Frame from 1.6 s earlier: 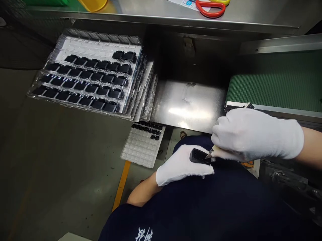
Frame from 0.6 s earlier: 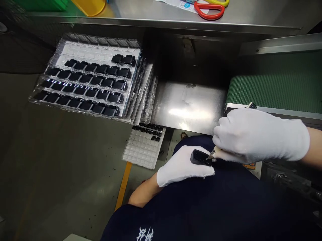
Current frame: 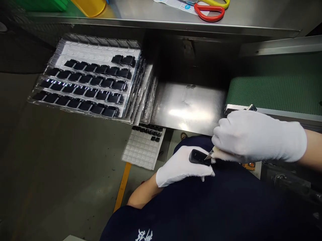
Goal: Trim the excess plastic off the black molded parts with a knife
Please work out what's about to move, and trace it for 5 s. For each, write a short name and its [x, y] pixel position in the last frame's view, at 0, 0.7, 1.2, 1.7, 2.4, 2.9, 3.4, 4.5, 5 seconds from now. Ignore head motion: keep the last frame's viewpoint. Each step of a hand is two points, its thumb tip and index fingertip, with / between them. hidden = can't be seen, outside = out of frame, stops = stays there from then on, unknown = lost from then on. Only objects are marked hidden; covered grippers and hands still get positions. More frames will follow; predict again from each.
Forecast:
small trimming knife: [213, 152] [214, 152] [220, 146] [214, 151] [221, 141] [196, 157] [280, 90] hidden [202, 122]
black molded part: [200, 158] [200, 157] [201, 158] [201, 159] [204, 165] [206, 150] hidden [313, 93] [313, 93]
left hand: [218, 173]/[215, 166] [216, 173]/[215, 165] [216, 174]/[215, 164] [217, 174]/[215, 168] [222, 181]/[223, 161] [230, 156]/[222, 129] [240, 143]/[221, 128] [191, 135]/[190, 134] unknown
right hand: [213, 151]/[231, 146] [214, 148]/[232, 146] [219, 146]/[237, 143] [213, 152]/[231, 147] [227, 138]/[225, 136] [221, 150]/[217, 148] outside unknown

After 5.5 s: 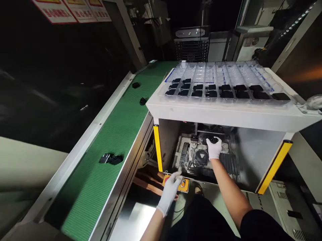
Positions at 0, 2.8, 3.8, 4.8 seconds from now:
black molded part: [106, 159] [106, 159] [106, 159] [98, 180]
black molded part: [116, 160] [116, 160] [142, 213] outside
black molded part: [213, 141] outside stops
left hand: [184, 174]/[182, 173] [99, 218]/[107, 207] [137, 232]/[134, 215] [81, 191]/[83, 202]
right hand: [208, 138]/[211, 136] outside/[132, 240] [130, 224]/[137, 205] [156, 231]/[154, 231]

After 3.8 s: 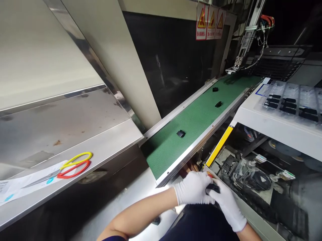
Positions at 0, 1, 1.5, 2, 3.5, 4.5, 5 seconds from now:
black molded part: [181, 134] [192, 142] [187, 193] [192, 185] [174, 195] stops
black molded part: [213, 188] [234, 218] [289, 171] [283, 170] [259, 155] hidden hidden
left hand: [214, 198]/[210, 184] [187, 145]/[186, 152] [188, 190]/[184, 206] [199, 179]/[195, 197] [204, 196]/[205, 209] [178, 211]/[178, 221] [160, 220]/[149, 220]
right hand: [207, 189]/[207, 179] [235, 210]/[223, 208] [285, 176]/[281, 169] [285, 176]/[281, 165] [257, 157]/[257, 153] [212, 197]/[211, 188] [199, 194]/[200, 192]

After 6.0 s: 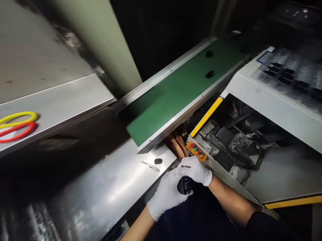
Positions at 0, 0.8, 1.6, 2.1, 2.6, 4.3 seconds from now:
black molded part: [158, 161] [158, 161] [158, 161] [158, 161] [158, 161] [157, 169]
black molded part: [185, 185] hidden [158, 191] [140, 195] [135, 197] [133, 175]
black air blow gun: hidden [191, 172] [182, 182] [172, 184] [169, 178] [183, 168]
right hand: [179, 167]/[178, 170] [191, 176]/[195, 177] [185, 182]/[189, 182] [174, 188]/[179, 185] [170, 182]/[176, 180] [184, 172]/[189, 173]

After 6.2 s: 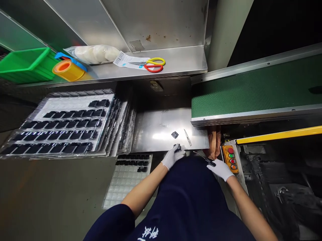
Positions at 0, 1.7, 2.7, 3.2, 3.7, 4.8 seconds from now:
black molded part: [178, 148] [174, 142] [147, 138] [150, 139] [161, 144] [179, 142]
left hand: [179, 144]/[183, 148] [176, 151]/[174, 151] [155, 146]/[154, 149] [159, 148]/[155, 151] [163, 144]/[164, 146] [178, 133]/[184, 145]
right hand: [208, 165]/[211, 168] [175, 144]/[177, 148] unknown

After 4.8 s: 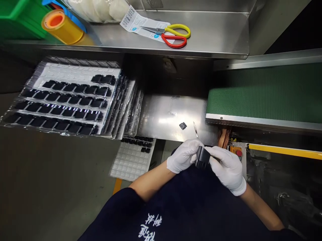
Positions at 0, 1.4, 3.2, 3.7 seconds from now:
black molded part: [203, 157] [217, 166] hidden [128, 149]
left hand: [200, 142]/[201, 153] [228, 186]/[224, 159] unknown
right hand: [209, 157]/[201, 151] [219, 163]/[207, 166] [151, 136]/[158, 136] unknown

